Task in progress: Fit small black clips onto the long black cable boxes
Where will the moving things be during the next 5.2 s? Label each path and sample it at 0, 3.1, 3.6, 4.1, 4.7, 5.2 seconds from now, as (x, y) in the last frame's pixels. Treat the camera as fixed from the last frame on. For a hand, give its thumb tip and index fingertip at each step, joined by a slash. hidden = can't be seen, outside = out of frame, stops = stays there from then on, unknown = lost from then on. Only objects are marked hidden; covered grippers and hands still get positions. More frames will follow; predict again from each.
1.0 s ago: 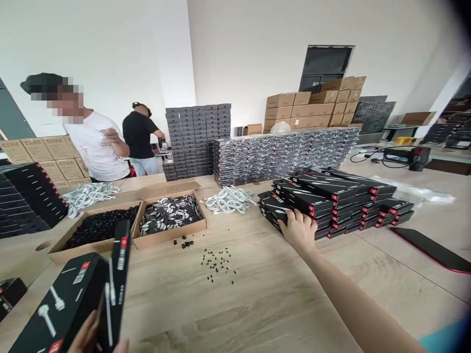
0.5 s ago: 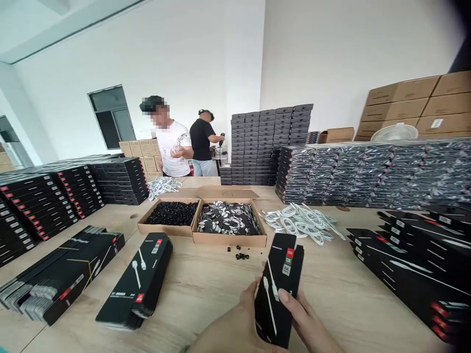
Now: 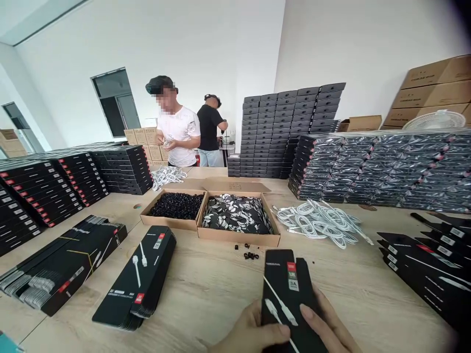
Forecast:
long black cable box: (289, 309) (280, 332) (266, 311) (270, 336) (266, 318) (286, 289)
left hand: (291, 333)/(289, 308) (273, 312)/(289, 327) (281, 317)/(276, 292) (235, 272)/(260, 271) (255, 284)/(257, 281) (280, 342)/(283, 313)

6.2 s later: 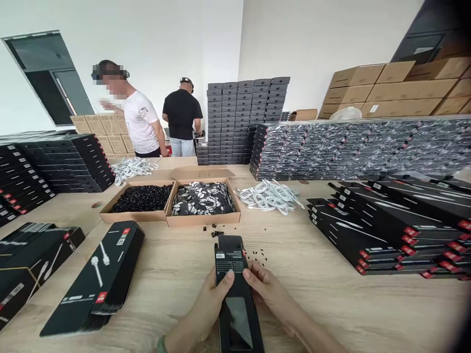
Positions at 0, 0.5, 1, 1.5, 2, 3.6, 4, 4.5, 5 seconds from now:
long black cable box: (237, 299) (240, 298) (232, 286) (239, 291) (239, 289) (250, 283) (242, 343) (243, 343) (241, 338)
left hand: (234, 270)/(238, 266) (218, 256)/(225, 257) (221, 256)/(227, 256) (225, 262)/(227, 264) (224, 261)/(227, 267) (245, 281)/(244, 271) (243, 283)/(234, 272) (244, 285)/(234, 274) (240, 279)/(233, 267)
right hand: (244, 267)/(234, 265) (239, 273)/(234, 270) (247, 262)/(244, 246) (242, 268)/(237, 263) (246, 262)/(244, 257) (252, 252)/(235, 255) (248, 272)/(236, 263) (247, 274)/(238, 267) (246, 275)/(234, 268)

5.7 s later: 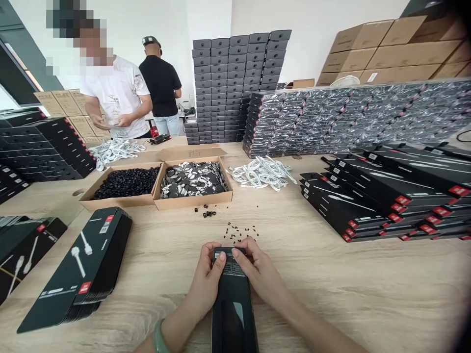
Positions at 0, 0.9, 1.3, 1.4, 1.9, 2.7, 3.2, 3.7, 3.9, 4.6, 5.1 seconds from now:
long black cable box: (233, 304) (235, 297) (245, 296) (246, 293) (235, 249) (229, 292) (229, 294) (229, 293) (227, 289) (221, 272) (223, 275)
small black clip: hidden hidden hidden hidden hidden hidden hidden hidden hidden (218, 207) (232, 229)
left hand: (223, 250)/(222, 248) (220, 246)/(222, 246) (231, 256)/(227, 241) (225, 250)/(220, 238) (216, 278)/(228, 257) (232, 261)/(232, 246) (232, 260)/(228, 253) (232, 259)/(223, 255) (231, 258)/(220, 252) (220, 243)/(211, 243) (214, 240)/(210, 237)
right hand: (234, 248)/(236, 254) (237, 250)/(236, 248) (239, 241)/(236, 240) (245, 234)/(234, 231) (250, 232)/(248, 233) (239, 248)/(239, 253) (237, 250)/(237, 239) (231, 247)/(228, 249) (226, 243)/(228, 248) (212, 209)/(212, 206) (233, 232)/(234, 226)

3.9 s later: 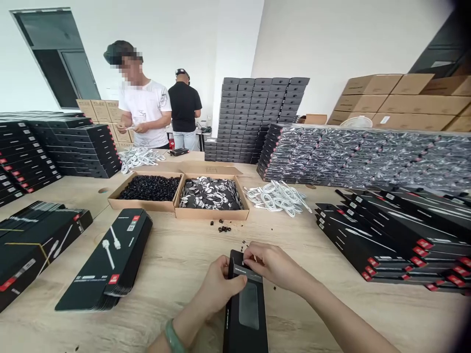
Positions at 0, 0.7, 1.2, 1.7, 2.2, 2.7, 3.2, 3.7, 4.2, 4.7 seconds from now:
long black cable box: (245, 307) (240, 288) (242, 290) (234, 282) (238, 284) (242, 289) (245, 290) (243, 295) (241, 293) (232, 287)
small black clip: hidden (234, 224) (254, 247) (234, 237) (237, 244) hidden hidden hidden (244, 250) hidden
left hand: (251, 274)/(238, 269) (239, 259)/(229, 258) (237, 254)/(230, 251) (229, 247)/(225, 241) (236, 265)/(232, 250) (237, 279)/(239, 260) (239, 281)/(235, 256) (244, 268)/(237, 246) (238, 260)/(238, 245) (214, 243)/(218, 233)
right hand: (245, 260)/(246, 266) (228, 225)/(228, 222) (256, 249)/(254, 244) (235, 238)/(235, 238) (242, 244)/(247, 245) (250, 253)/(257, 265) (240, 261)/(245, 265) (245, 240)/(241, 245) (249, 246)/(249, 250) (246, 243)/(239, 250)

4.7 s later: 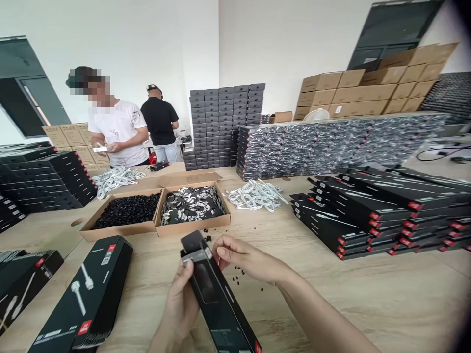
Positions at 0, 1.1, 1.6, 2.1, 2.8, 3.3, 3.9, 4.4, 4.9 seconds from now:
long black cable box: (218, 299) (333, 215) stops
long black cable box: (77, 299) (77, 299) (131, 280) (174, 265) (223, 290) (225, 301) (242, 295) (243, 288) (230, 286)
left hand: (193, 256)/(197, 245) (174, 258)/(170, 247) unknown
right hand: (219, 251)/(215, 260) (334, 234)/(333, 216) (247, 266)/(238, 258) (240, 271)/(230, 251) (231, 279)/(237, 245) (245, 259)/(244, 248) (255, 259)/(251, 274) (260, 248)/(247, 248) (233, 273)/(223, 268)

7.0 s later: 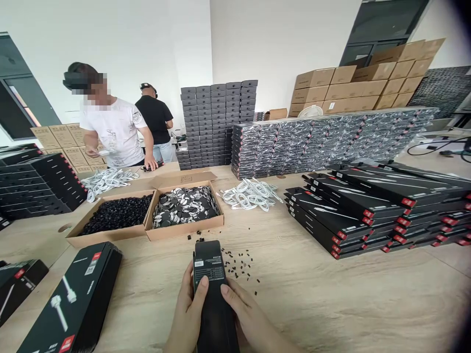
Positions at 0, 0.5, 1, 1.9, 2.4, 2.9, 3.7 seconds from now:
long black cable box: (214, 299) (219, 304) (221, 301) (225, 310) (227, 311) (229, 318) (228, 325)
left hand: (203, 271)/(197, 257) (214, 282)/(201, 262) (206, 280)/(197, 266) (206, 280)/(203, 272) (211, 282)/(207, 273) (218, 287)/(218, 280) (219, 289)/(216, 283)
right hand: (222, 282)/(210, 271) (223, 286)/(224, 259) (225, 282)/(233, 251) (229, 271)/(224, 267) (232, 267)/(231, 277) (226, 281)/(219, 281) (231, 271)/(216, 272)

